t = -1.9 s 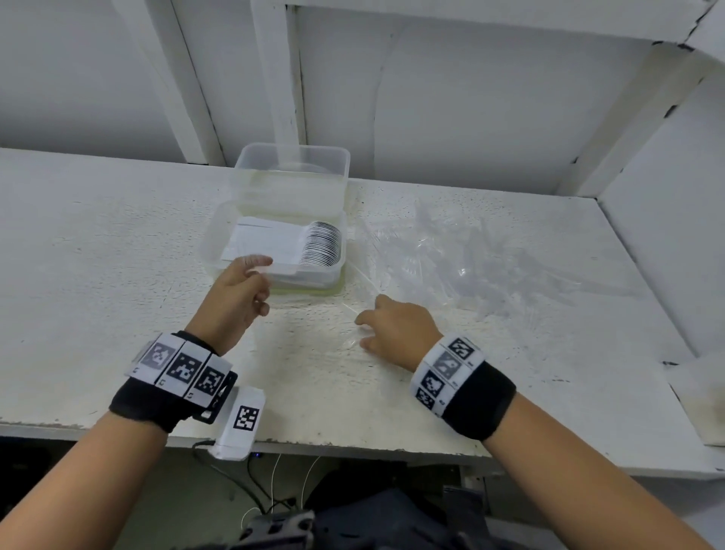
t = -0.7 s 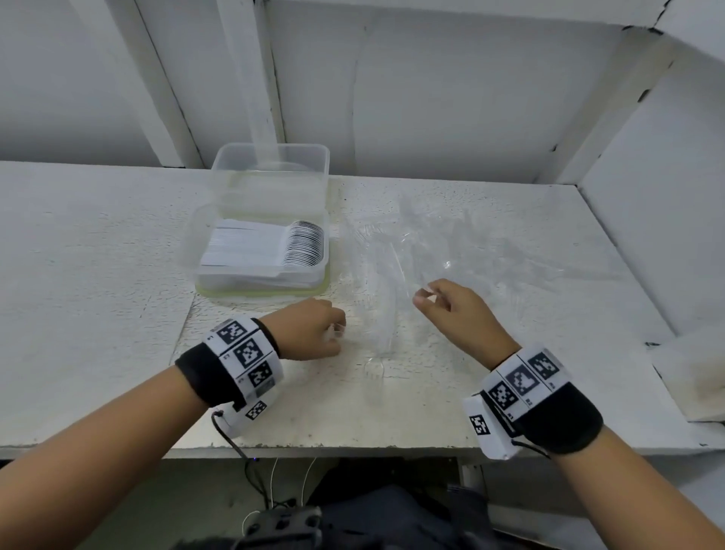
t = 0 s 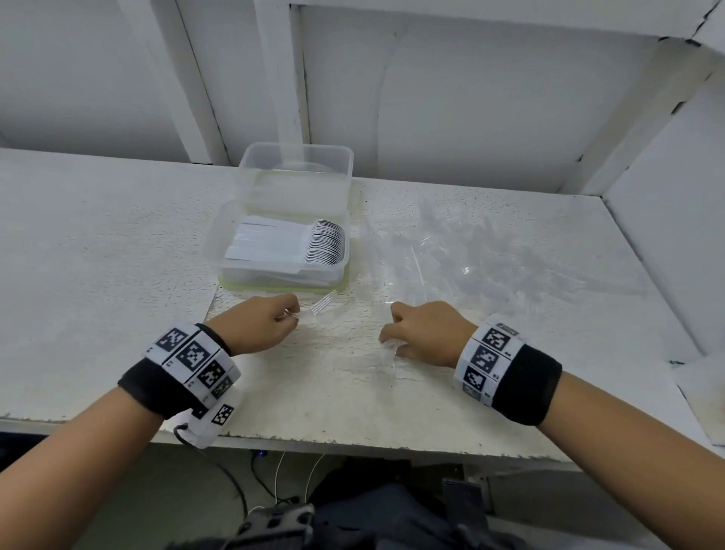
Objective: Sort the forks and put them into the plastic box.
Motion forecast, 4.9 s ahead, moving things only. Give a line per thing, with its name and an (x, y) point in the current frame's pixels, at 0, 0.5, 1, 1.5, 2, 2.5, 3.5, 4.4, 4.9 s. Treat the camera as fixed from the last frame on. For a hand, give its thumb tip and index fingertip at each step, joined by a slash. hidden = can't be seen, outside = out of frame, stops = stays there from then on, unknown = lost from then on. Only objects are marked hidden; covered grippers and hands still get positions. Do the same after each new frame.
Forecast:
bunch of clear plastic forks: (310, 307) (347, 291) (405, 310) (397, 307) (395, 310) (397, 308) (370, 273) (370, 274) (378, 256)
bunch of clear plastic cutlery: (392, 344) (457, 270) (503, 292) (483, 293) (476, 299) (477, 305) (459, 294) (485, 240) (466, 236)
left hand: (296, 313)/(296, 320) (327, 301)/(341, 304) (411, 313)/(383, 315) (389, 311)/(375, 318) (387, 315)/(375, 323) (390, 318)/(375, 317) (350, 277)/(336, 294) (379, 277)/(377, 294) (372, 258)/(378, 276)
right hand: (393, 342)/(379, 331) (445, 254)/(437, 266) (492, 283)/(488, 299) (468, 287)/(462, 301) (462, 296)/(455, 309) (463, 303)/(456, 315) (441, 292)/(455, 307) (455, 233)/(453, 240) (443, 242)/(443, 251)

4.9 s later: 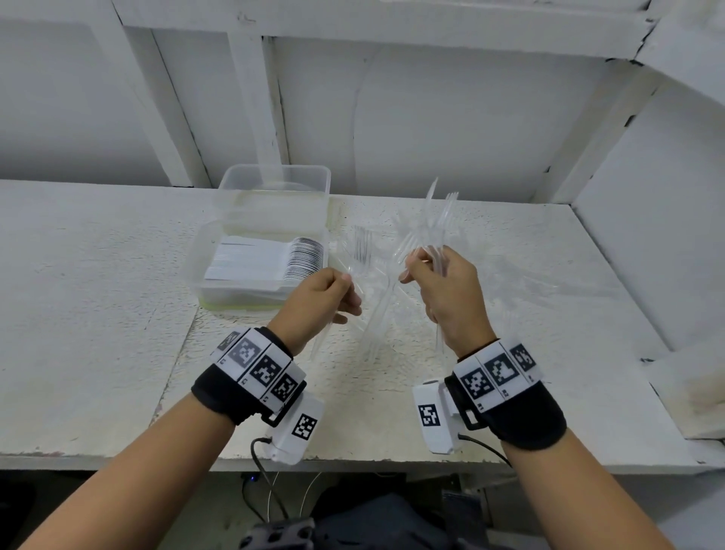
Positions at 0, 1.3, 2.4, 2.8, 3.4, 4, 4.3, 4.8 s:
bunch of clear plastic forks: (352, 270) (355, 281) (370, 283) (367, 290) (363, 269) (339, 233) (318, 203) (272, 190)
bunch of clear plastic cutlery: (434, 247) (402, 259) hidden hidden hidden hidden hidden hidden
left hand: (347, 273)/(353, 289) (364, 275)/(373, 286) (381, 279)/(386, 291) (374, 272)/(379, 281) (367, 252)/(377, 255) (316, 184)/(327, 197) (292, 160)/(303, 176) (222, 166)/(211, 177)
right hand: (413, 254)/(413, 263) (395, 260)/(391, 264) (382, 277)/(374, 258) (380, 272)/(371, 270) (364, 272)/(371, 243) (355, 248)/(349, 225) (334, 212)/(327, 197) (287, 186)/(285, 182)

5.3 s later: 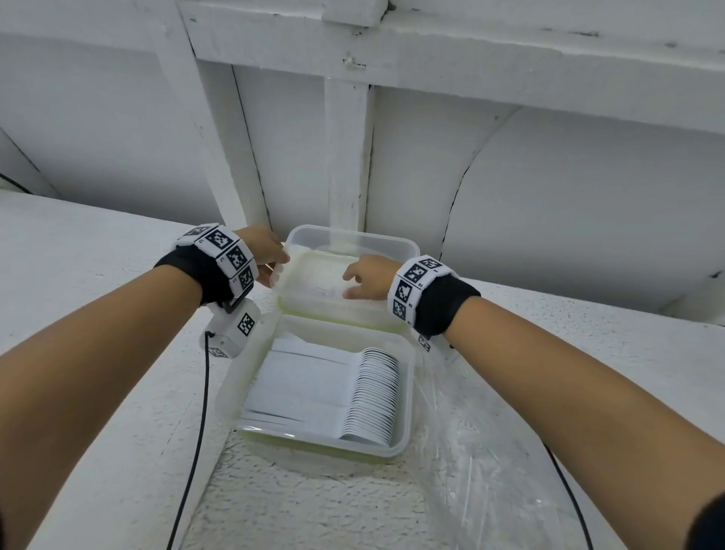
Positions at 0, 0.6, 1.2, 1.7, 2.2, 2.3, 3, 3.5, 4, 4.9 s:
bunch of clear plastic forks: (326, 286) (341, 290) stops
bunch of clear plastic forks: hidden hidden hidden hidden hidden hidden (482, 512) (430, 501) (468, 462) (466, 457)
bunch of clear plastic cutlery: hidden hidden hidden hidden hidden hidden outside outside outside (640, 513)
left hand: (284, 259)/(283, 265) (284, 243)/(275, 249) (452, 439)/(453, 437) outside/(471, 532) (422, 520)/(425, 507) (422, 523)/(423, 526) (481, 506)/(466, 518) (438, 511)/(438, 520) (488, 469)/(469, 470) (471, 452)/(467, 465)
right hand: (346, 290)/(346, 276) (361, 275)/(366, 280) (497, 466)/(476, 441) outside/(566, 515) outside outside outside outside outside (622, 509)/(610, 536)

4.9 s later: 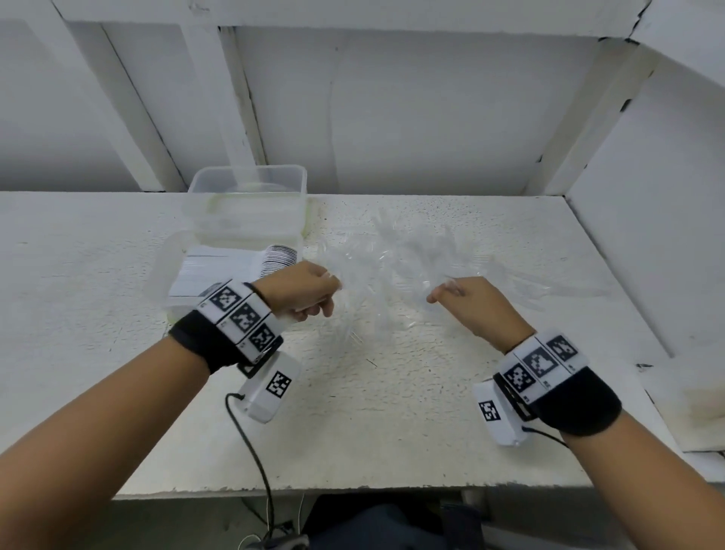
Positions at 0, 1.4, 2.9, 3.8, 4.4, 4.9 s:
bunch of clear plastic forks: (338, 286) (288, 282) (321, 296) (330, 301) (326, 296) (325, 307)
bunch of clear plastic cutlery: (446, 287) (428, 289) (372, 302) hidden hidden hidden
left hand: (338, 280)/(341, 293) (300, 288)/(312, 300) (317, 271)/(332, 270) (343, 294)/(351, 286) (339, 288)/(351, 296) (334, 288)/(338, 300)
right hand: (435, 287)/(434, 309) (417, 296)/(415, 318) (347, 331)/(343, 323) (350, 290)/(354, 262) (338, 308)/(346, 264) (337, 312)/(335, 275)

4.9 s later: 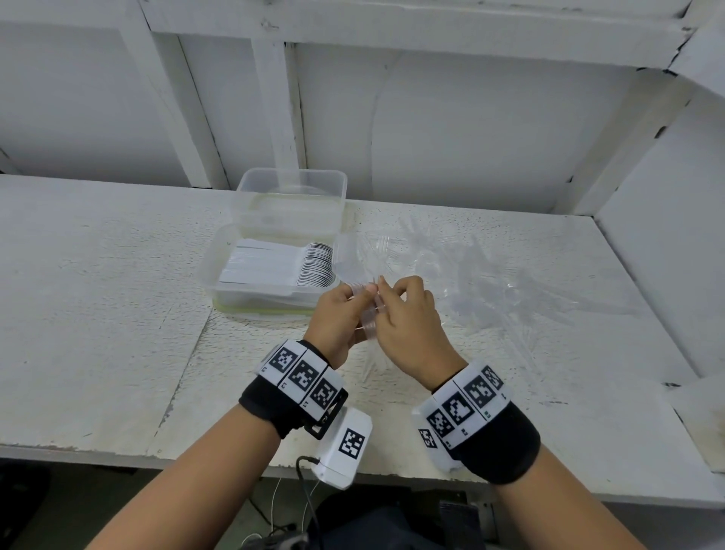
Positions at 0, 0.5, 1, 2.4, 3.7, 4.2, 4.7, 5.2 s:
bunch of clear plastic forks: (367, 301) (367, 311) (372, 314) (330, 206) (277, 209) (290, 215) stops
left hand: (377, 283)/(381, 294) (373, 284)/(381, 291) (381, 287)/(394, 298) (306, 174)/(318, 193) (246, 190)/(243, 198) (242, 191)/(242, 198) (262, 149)/(265, 158) (409, 286)/(380, 303)
right hand: (377, 305)/(376, 272) (413, 261)/(408, 265) (393, 268)/(376, 278) (345, 215)/(345, 203) (298, 208)/(298, 201) (298, 201)/(309, 214) (350, 188)/(343, 187) (430, 298)/(422, 300)

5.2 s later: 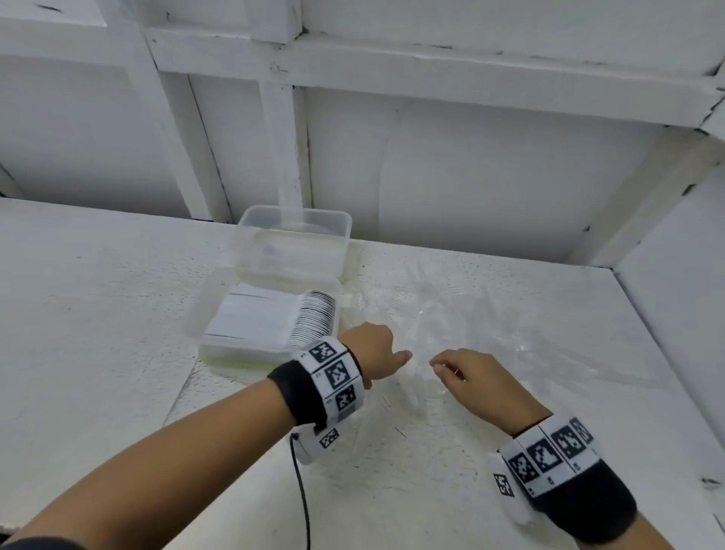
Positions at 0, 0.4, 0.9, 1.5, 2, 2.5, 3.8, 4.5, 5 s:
few clear plastic forks: hidden hidden (332, 385) (385, 389) (310, 365) (293, 371) (388, 382) (360, 372) (327, 379)
few clear plastic utensils: hidden hidden hidden (497, 361) (398, 365) (377, 376) (463, 357) (470, 394) (400, 366)
left hand: (412, 350)/(378, 368) (390, 366)/(372, 377) (319, 399)/(330, 394) (386, 399)/(366, 401) (308, 383)/(310, 392) (281, 395)/(284, 405) (389, 395)/(374, 390) (353, 383)/(340, 396) (325, 397)/(305, 394)
right hand: (433, 364)/(425, 363) (453, 381)/(447, 374) (455, 388)/(450, 378) (493, 349)/(480, 343) (398, 358)/(380, 355) (379, 380)/(366, 371) (457, 353)/(447, 366) (457, 364)/(448, 364) (407, 372)/(394, 368)

